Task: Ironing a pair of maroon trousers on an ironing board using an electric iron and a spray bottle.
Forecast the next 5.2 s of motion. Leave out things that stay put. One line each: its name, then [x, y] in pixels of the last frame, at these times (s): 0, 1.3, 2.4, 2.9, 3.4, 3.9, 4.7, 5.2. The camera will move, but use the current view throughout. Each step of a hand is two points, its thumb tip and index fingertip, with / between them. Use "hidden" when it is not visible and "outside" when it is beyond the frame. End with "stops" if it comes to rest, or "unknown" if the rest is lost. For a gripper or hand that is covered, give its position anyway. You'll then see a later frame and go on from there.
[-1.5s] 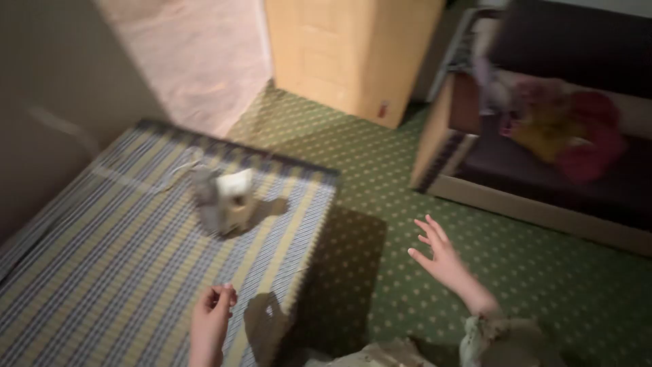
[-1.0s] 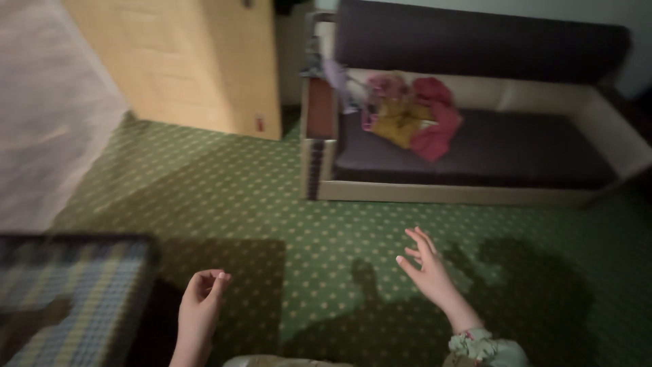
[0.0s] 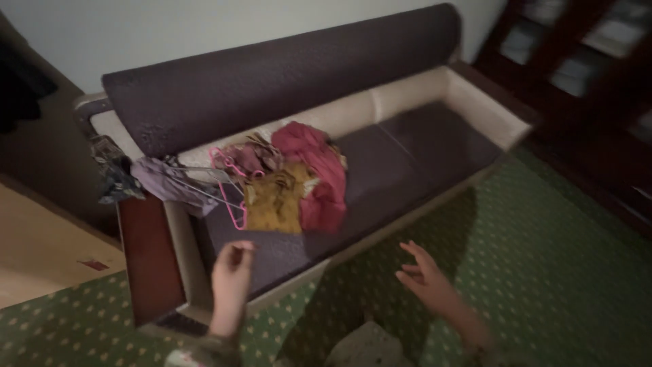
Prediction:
maroon trousers: [322, 178] [330, 206] [195, 284] outside outside hidden hidden hidden
left hand: [250, 248]/[251, 247] [269, 220]/[266, 224] [236, 315]/[221, 306] outside outside unknown
right hand: [401, 268]/[404, 243] [349, 206]/[348, 208] [240, 245]/[235, 252] outside unknown

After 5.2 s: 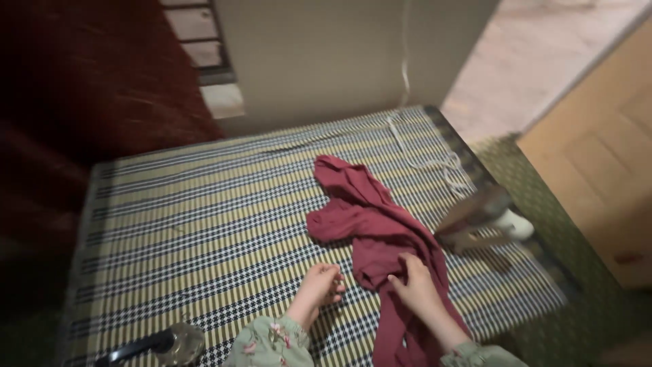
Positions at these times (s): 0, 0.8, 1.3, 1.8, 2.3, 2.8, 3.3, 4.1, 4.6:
maroon trousers: [382, 240] [401, 248] [376, 266] [334, 256] [326, 253] [328, 251] [342, 251] [281, 246] [261, 172]
left hand: [335, 266]/[338, 270] [333, 270]/[337, 274] [306, 250]/[302, 235] [218, 165]/[201, 152] [309, 242]/[307, 232] [279, 287]/[279, 278] [283, 264]/[285, 250] [132, 160]/[124, 123] [111, 54]/[105, 5]
right hand: [391, 277]/[402, 253] [417, 269]/[431, 250] [378, 287]/[390, 252] [449, 282]/[447, 278] [435, 306]/[451, 286] [507, 271]/[513, 271] [531, 280]/[544, 269] [484, 308]/[484, 295] [456, 249]/[455, 240]

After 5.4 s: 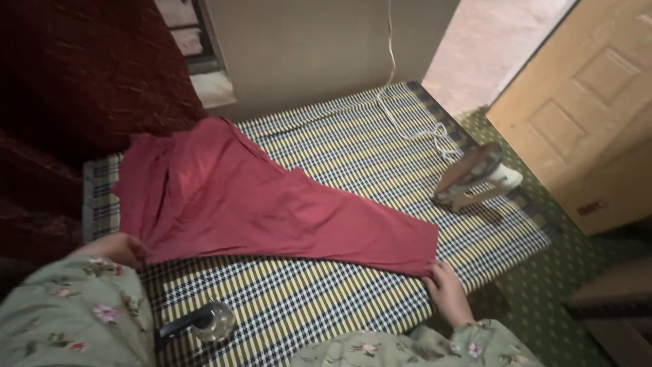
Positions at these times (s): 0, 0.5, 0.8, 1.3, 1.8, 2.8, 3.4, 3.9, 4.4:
maroon trousers: [260, 209] [244, 211] [267, 206] [273, 199] [260, 201] [272, 199] [241, 206] [241, 204] [273, 198]
left hand: [132, 263]/[142, 251] [281, 250]/[285, 235] [375, 284]/[375, 281] [380, 289]/[369, 282] [378, 294]/[364, 285] [264, 244]/[259, 238] [239, 253]/[233, 246] [240, 263]/[222, 254] [319, 272]/[314, 267]
right hand: [425, 278]/[428, 267] [404, 282]/[405, 271] [410, 291]/[411, 283] [420, 245]/[425, 232] [414, 246]/[407, 245] [337, 197]/[331, 193] [288, 170]/[286, 165] [302, 178]/[292, 170] [395, 239]/[389, 223]

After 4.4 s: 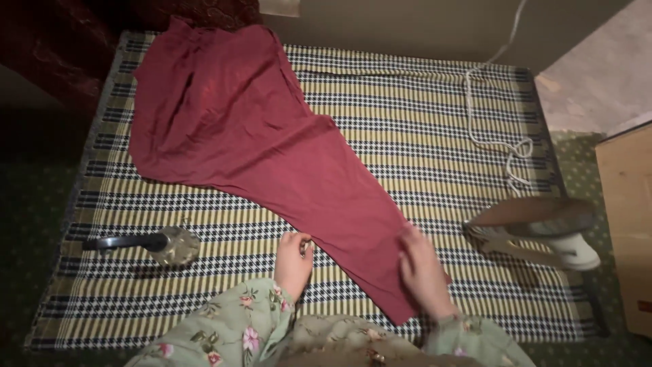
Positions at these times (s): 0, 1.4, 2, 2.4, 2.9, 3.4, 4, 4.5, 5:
left hand: [311, 247]/[308, 240] [325, 259]/[303, 224] [370, 310]/[357, 268] [371, 315]/[363, 310] [360, 327]/[370, 309] [326, 292]/[331, 270] [326, 298]/[335, 276] [320, 291]/[334, 271] [320, 286]/[325, 259]
right hand: [403, 254]/[405, 234] [386, 309]/[409, 260] [396, 295]/[400, 261] [384, 287]/[363, 268] [360, 281]/[342, 261] [351, 276]/[334, 255] [341, 255]/[326, 233] [327, 248]/[310, 231] [320, 249]/[300, 237]

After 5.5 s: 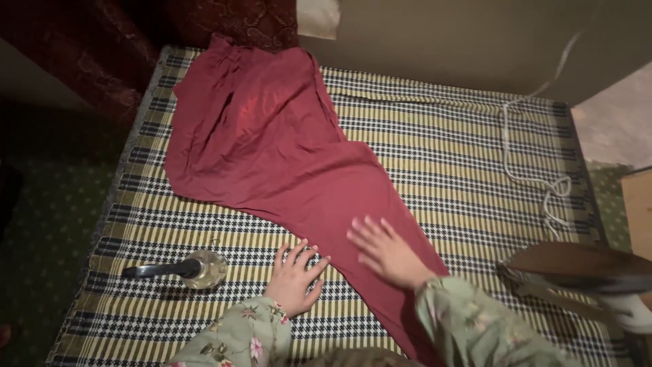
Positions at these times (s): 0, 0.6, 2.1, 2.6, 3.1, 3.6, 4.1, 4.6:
clear spray bottle with black trigger: [197, 269] [197, 269] [170, 241] outside outside outside outside outside
left hand: [321, 282]/[327, 259] [355, 311]/[362, 293] [234, 236]/[214, 225] outside/[334, 318] [272, 288]/[255, 241] [267, 281]/[240, 240] [268, 272]/[238, 244] [255, 248]/[230, 227]
right hand: [367, 250]/[359, 221] [428, 308]/[447, 282] [352, 277]/[344, 277] [328, 308]/[357, 277] [380, 305]/[370, 290] [397, 299]/[390, 305] [449, 358]/[439, 349] [442, 325]/[425, 324]

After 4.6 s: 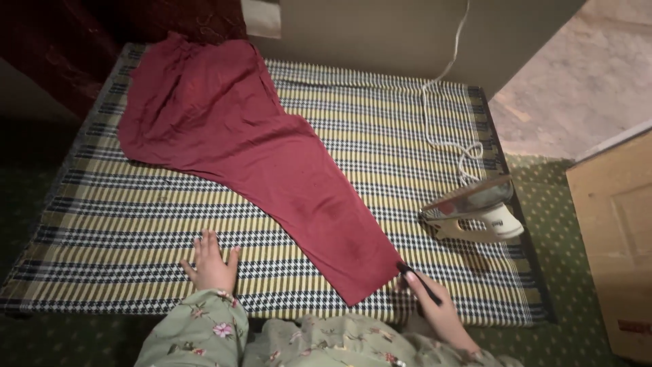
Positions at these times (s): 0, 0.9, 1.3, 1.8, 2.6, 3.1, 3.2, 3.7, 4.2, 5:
clear spray bottle with black trigger: [417, 306] [311, 211] [242, 208] [140, 207] [128, 203] stops
white electric iron: [473, 210] [473, 210] [473, 210] [473, 210] [473, 210] [473, 210] [473, 210] [473, 210] [448, 207] [356, 222]
left hand: [236, 248]/[210, 232] [199, 224]/[185, 209] [225, 229]/[209, 204] [200, 221]/[193, 212] [231, 251]/[195, 241] [363, 299]/[368, 292] [366, 302]/[366, 298] [364, 290]/[388, 266] [332, 285]/[332, 281] [332, 297]/[327, 304]
right hand: [410, 278]/[397, 284] [316, 166]/[312, 179] [262, 169]/[261, 172] [209, 230]/[206, 180] [379, 293]/[388, 281] [385, 299]/[387, 286] [393, 290]/[391, 268] [470, 246]/[492, 235] [449, 217]/[451, 204] [340, 216]/[349, 208]

